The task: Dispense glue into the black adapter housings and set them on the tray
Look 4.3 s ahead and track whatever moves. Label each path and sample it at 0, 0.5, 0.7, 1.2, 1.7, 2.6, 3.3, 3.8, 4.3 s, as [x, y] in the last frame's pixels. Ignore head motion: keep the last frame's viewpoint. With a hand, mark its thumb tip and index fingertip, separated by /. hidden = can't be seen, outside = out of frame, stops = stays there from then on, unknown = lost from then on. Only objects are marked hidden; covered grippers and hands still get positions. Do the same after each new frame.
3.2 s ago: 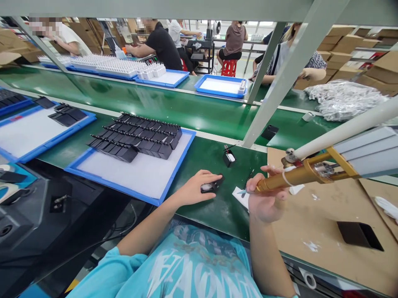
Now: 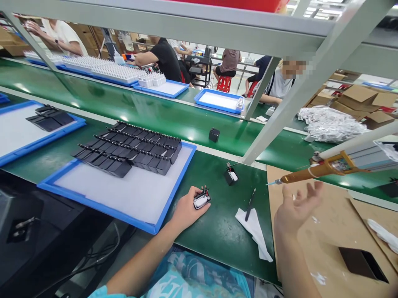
black tweezers: [250, 204] [250, 204] [250, 204] [250, 204] [250, 204] [235, 219] [229, 222] [238, 220] [242, 214]
black adapter housing: [201, 199] [204, 203] [204, 204] [203, 200] [209, 204] [210, 207] stops
black adapter housing: [214, 135] [204, 131] [200, 132] [205, 159] [208, 163] stops
left hand: [208, 204]/[202, 196] [208, 208]/[205, 197] [208, 208]/[205, 199] [204, 206]/[203, 195] [214, 210]/[209, 198] [213, 216]/[211, 201] [212, 219]/[210, 202] [214, 215]/[209, 201] [215, 216]/[209, 202]
right hand: [283, 186]/[319, 181] [203, 133]/[204, 125] [198, 132]/[201, 129] [203, 161]/[203, 151] [257, 208]/[246, 200] [228, 223]/[228, 219] [225, 226]/[223, 224] [231, 223]/[231, 219] [234, 217]/[235, 214]

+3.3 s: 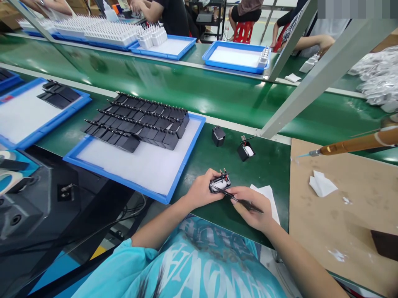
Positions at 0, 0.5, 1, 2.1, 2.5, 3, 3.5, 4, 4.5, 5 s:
black tweezers: [240, 200] [250, 199] [256, 193] [249, 190] [272, 177] [276, 176] [277, 176] [276, 175] [257, 183] [256, 182]
black adapter housing: [218, 184] [218, 182] [218, 183] [218, 183] [219, 175] [219, 176] [216, 182] [214, 180] [167, 155] [136, 139]
left hand: [222, 193]/[220, 178] [224, 190]/[219, 177] [225, 191]/[218, 178] [224, 191]/[220, 179] [230, 180]/[230, 167] [223, 182]/[232, 171] [225, 182]/[229, 176] [215, 169]/[219, 166] [172, 155]/[165, 138] [140, 141]/[134, 129]
right hand: [235, 202]/[234, 201] [242, 200]/[242, 197] [245, 195]/[248, 192] [244, 191]/[248, 189] [267, 177]/[272, 170] [271, 177]/[274, 171] [272, 177]/[274, 172] [271, 176]/[273, 172] [259, 185]/[252, 182] [265, 182]/[257, 180]

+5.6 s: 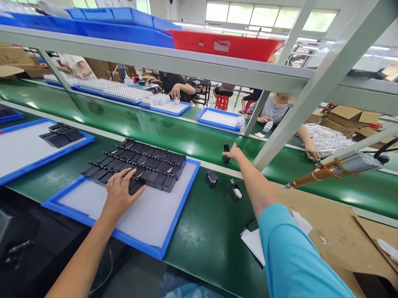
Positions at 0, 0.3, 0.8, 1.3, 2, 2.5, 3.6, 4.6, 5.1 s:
gold glue dispenser: [325, 171] [325, 171] [325, 171] [329, 167] [326, 221] [321, 223] [319, 226] [327, 190] [328, 178]
black tweezers: [249, 225] [249, 225] [249, 225] [249, 225] [249, 225] [249, 225] [249, 225] [249, 225] [245, 216]
black adapter housing: [226, 156] [219, 159] [229, 224] [230, 220] [222, 228] [222, 235] [227, 234] [228, 216] [226, 216]
left hand: [144, 184]/[135, 169] [141, 183]/[132, 170] [237, 241]/[224, 204] [221, 235]/[244, 225] [227, 237]/[222, 224] [226, 243]/[221, 230] [235, 241]/[229, 225] [231, 224]/[230, 211] [231, 226]/[227, 211]
right hand: [224, 151]/[228, 148] [220, 160]/[224, 142] [246, 219]/[248, 198] [306, 181]/[323, 170] [291, 223]/[274, 198] [296, 230]/[273, 212] [298, 235]/[271, 210] [285, 206]/[307, 196] [255, 221]/[246, 215]

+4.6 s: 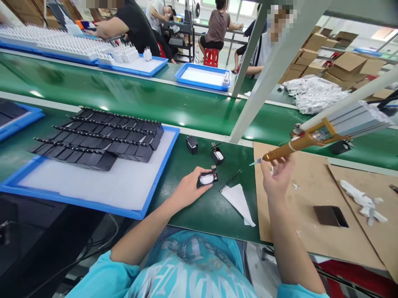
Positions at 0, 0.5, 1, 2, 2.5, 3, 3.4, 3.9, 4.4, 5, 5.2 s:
gold glue dispenser: [306, 139] [313, 122] stops
black tweezers: [231, 180] [226, 175] [234, 190] [231, 192] [236, 194] [234, 193] [248, 181] [248, 177] stops
black adapter housing: [207, 178] [205, 178] [209, 185] [210, 186] [211, 186] [211, 186] [205, 185] [203, 181] [203, 186] [204, 190] [199, 186]
left hand: [210, 184]/[209, 173] [210, 185]/[206, 173] [213, 192]/[211, 177] [215, 194]/[211, 181] [215, 193]/[212, 179] [216, 194]/[213, 180] [209, 192]/[206, 184] [211, 184]/[213, 176] [208, 189]/[214, 176] [208, 192]/[211, 182] [202, 180]/[204, 172]
right hand: [263, 163]/[286, 150] [235, 179]/[227, 175] [227, 194]/[229, 191] [225, 194]/[223, 192] [226, 195]/[226, 194] [226, 195]/[226, 194] [240, 183]/[244, 179] [239, 179]/[241, 175] stops

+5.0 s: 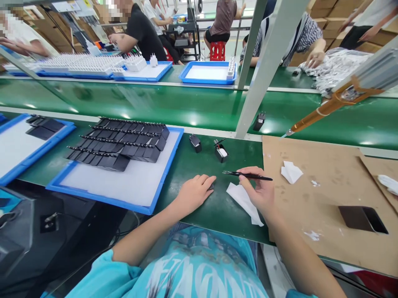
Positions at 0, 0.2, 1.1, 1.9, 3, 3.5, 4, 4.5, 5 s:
gold glue dispenser: [333, 103] [333, 103] [333, 103] [333, 103] [333, 103] [326, 109] [280, 165] [264, 171] [257, 170]
black tweezers: [249, 175] [249, 175] [234, 175] [230, 180] stops
black adapter housing: [208, 188] [203, 184] [127, 161] [127, 165] stops
black adapter housing: [259, 123] [259, 123] [259, 123] [207, 116] [188, 198] [196, 195] [187, 201] [174, 208] [177, 202]
left hand: [213, 190]/[216, 180] [204, 178]/[207, 170] [132, 164]/[129, 155] [159, 173]/[162, 166] [205, 184]/[205, 172] [213, 191]/[210, 182] [206, 196]/[204, 187] [206, 199]/[204, 189] [208, 198]/[205, 186]
right hand: [241, 178]/[241, 174] [242, 176]/[243, 172] [244, 173]/[234, 170] [212, 115]/[214, 107] [315, 143]/[352, 125] [292, 127]/[306, 115] [249, 175]/[241, 156] [252, 182]/[237, 170] [249, 182]/[232, 159]

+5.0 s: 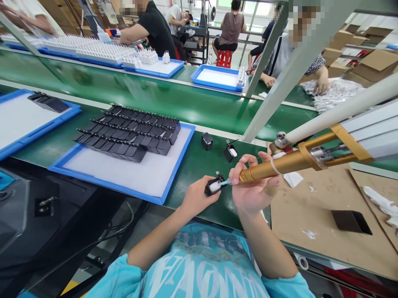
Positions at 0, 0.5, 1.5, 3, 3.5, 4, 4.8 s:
gold glue dispenser: [306, 156] [305, 156] [316, 158] [319, 158] [312, 157] [316, 157] [306, 157]
black adapter housing: [207, 142] [207, 142] [207, 142] [207, 142] [207, 142] [209, 161] [210, 188]
black adapter housing: [215, 185] [218, 185] [216, 181] [156, 154] [170, 136] [167, 146] [167, 146]
left hand: [218, 192]/[216, 182] [223, 193]/[221, 179] [220, 184]/[223, 180] [160, 158]/[156, 147] [182, 153]/[175, 135] [211, 174]/[217, 156] [217, 194]/[213, 177]
right hand: [276, 174]/[257, 154] [273, 174]/[253, 157] [294, 176]/[278, 162] [298, 175]/[283, 156] [296, 174]/[283, 158] [295, 175]/[284, 158] [276, 176]/[269, 155]

